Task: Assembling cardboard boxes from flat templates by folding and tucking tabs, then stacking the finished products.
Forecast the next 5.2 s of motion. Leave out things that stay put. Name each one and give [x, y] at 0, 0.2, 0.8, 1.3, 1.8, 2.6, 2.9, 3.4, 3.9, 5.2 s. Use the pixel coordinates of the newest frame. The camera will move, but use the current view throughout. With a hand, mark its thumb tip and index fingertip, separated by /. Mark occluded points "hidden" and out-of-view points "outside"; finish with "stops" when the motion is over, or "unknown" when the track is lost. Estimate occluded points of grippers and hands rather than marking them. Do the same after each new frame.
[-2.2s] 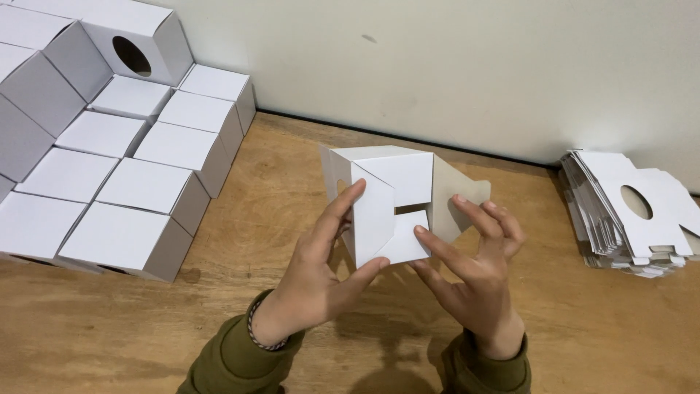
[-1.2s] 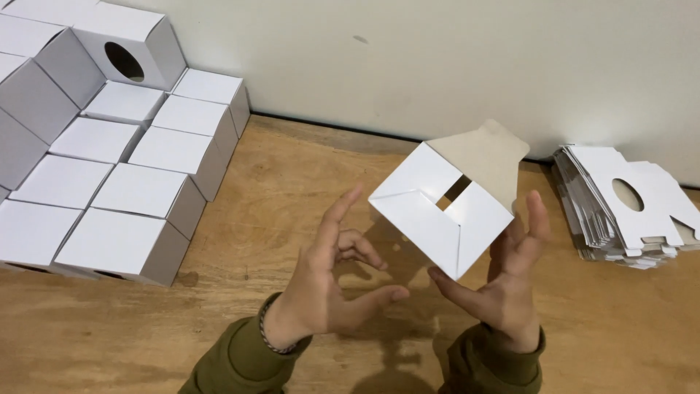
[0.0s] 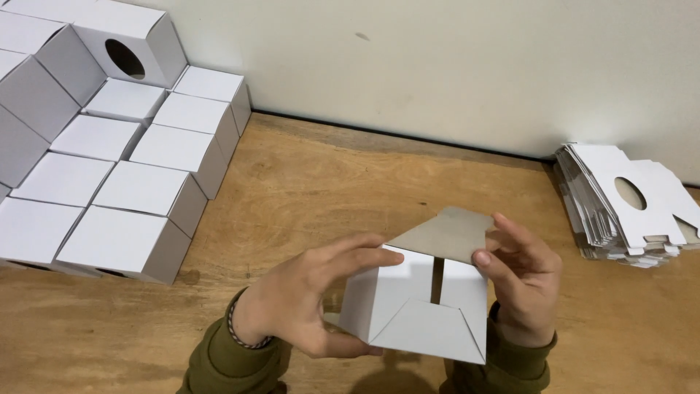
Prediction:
white cardboard box with oval window: [418, 295] [415, 294] [408, 279] [411, 276] [411, 278] [412, 252] [415, 255] [413, 256] [413, 268] [385, 205]
left hand: [370, 354]/[395, 261] [371, 353]/[390, 258] [378, 325]/[388, 241] [376, 326]/[393, 241] [365, 324]/[402, 246] [361, 289]/[398, 253] [364, 295]/[399, 252] [369, 298]/[401, 250] [368, 314]/[398, 248] [363, 224]/[370, 212]
right hand: [478, 257]/[498, 218] [473, 258]/[488, 243] [476, 271]/[470, 278] [464, 282]/[463, 263] [450, 275]/[447, 243] [442, 283]/[446, 272] [451, 279]/[438, 283] [443, 273]/[432, 276] [443, 365]/[424, 272] [406, 282]/[424, 238]

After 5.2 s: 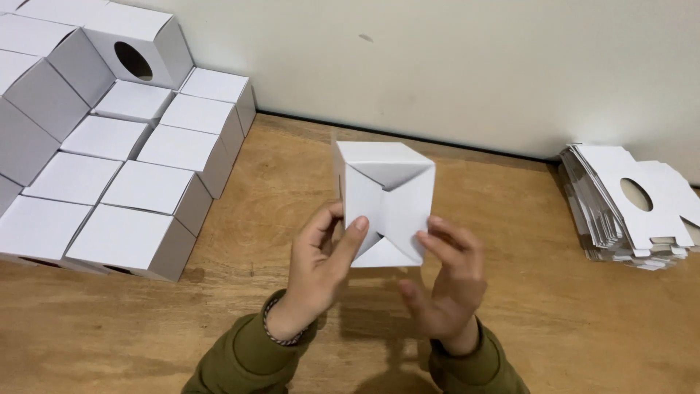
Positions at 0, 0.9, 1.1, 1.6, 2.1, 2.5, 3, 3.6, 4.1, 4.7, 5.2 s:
white cardboard box with oval window: [384, 205] [396, 213] [398, 213] [403, 212] [404, 194] [458, 230] [437, 201] [435, 260] [438, 288] [425, 300] [424, 302]
left hand: [362, 223]/[370, 211] [378, 242]/[381, 243] [380, 242]/[379, 246] [390, 252]/[389, 238] [379, 269]/[383, 269] [390, 270]/[404, 249] [409, 280]/[408, 221] [381, 337]/[394, 260] [385, 330]/[401, 290] [391, 357]/[348, 322] [388, 351]/[364, 327]
right hand: [404, 280]/[423, 237] [422, 249]/[447, 210] [422, 248]/[445, 212] [423, 256]/[444, 226] [500, 233]/[445, 199] [507, 259]/[470, 200] [419, 273]/[481, 196] outside/[513, 297] outside/[490, 330] [492, 392]/[474, 346] [448, 376]/[444, 342]

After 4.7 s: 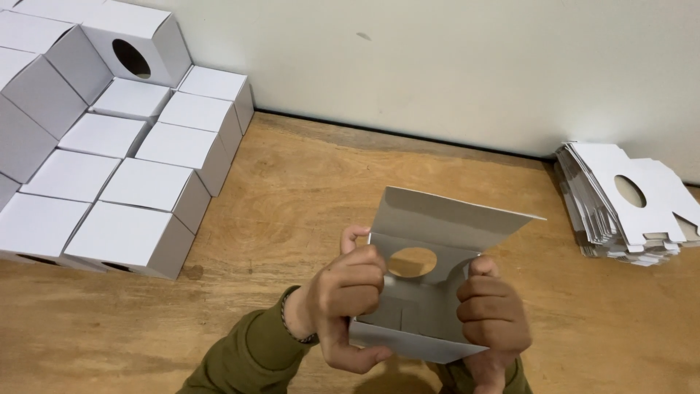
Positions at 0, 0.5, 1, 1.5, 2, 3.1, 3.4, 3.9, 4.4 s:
white cardboard box with oval window: [422, 293] [421, 295] [431, 287] [424, 269] [414, 266] [398, 252] [398, 246] stops
left hand: [389, 349]/[346, 315] [385, 343]/[362, 320] [395, 327]/[395, 325] [388, 312]/[399, 310] [382, 311]/[389, 313] [373, 294]/[368, 232] [376, 289]/[359, 204] [369, 283]/[352, 193] [370, 289]/[355, 200]
right hand: [489, 382]/[471, 339] [446, 368]/[441, 335] outside/[446, 338] [507, 356]/[529, 330] [440, 325]/[515, 238] [561, 278]/[524, 242] [479, 281]/[482, 261] [452, 276]/[461, 273] [449, 281]/[459, 282]

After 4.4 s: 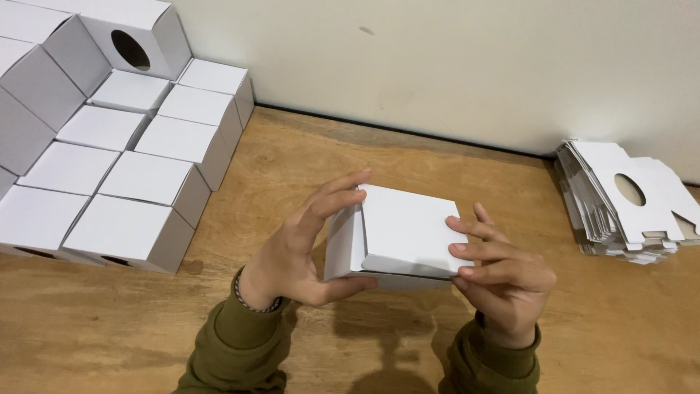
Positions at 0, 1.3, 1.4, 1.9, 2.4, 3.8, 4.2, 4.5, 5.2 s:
white cardboard box with oval window: [399, 239] [388, 307] [385, 305] [412, 261] [428, 260] [452, 190] [435, 181] [427, 179] [125, 89]
left hand: [375, 285]/[362, 195] [387, 320]/[414, 250] [388, 318]/[413, 249] [382, 261]/[381, 223] [399, 288]/[398, 267] [368, 227]/[360, 193] [366, 224]/[356, 202] [348, 220]/[337, 179] [97, 118]/[71, 92]
right hand: [453, 277]/[464, 278] [427, 331]/[408, 300] [427, 328]/[406, 298] [433, 300]/[454, 256] [441, 301]/[464, 277] [485, 266]/[490, 230] [438, 254]/[507, 208] [432, 254]/[484, 209] [187, 150]/[173, 91]

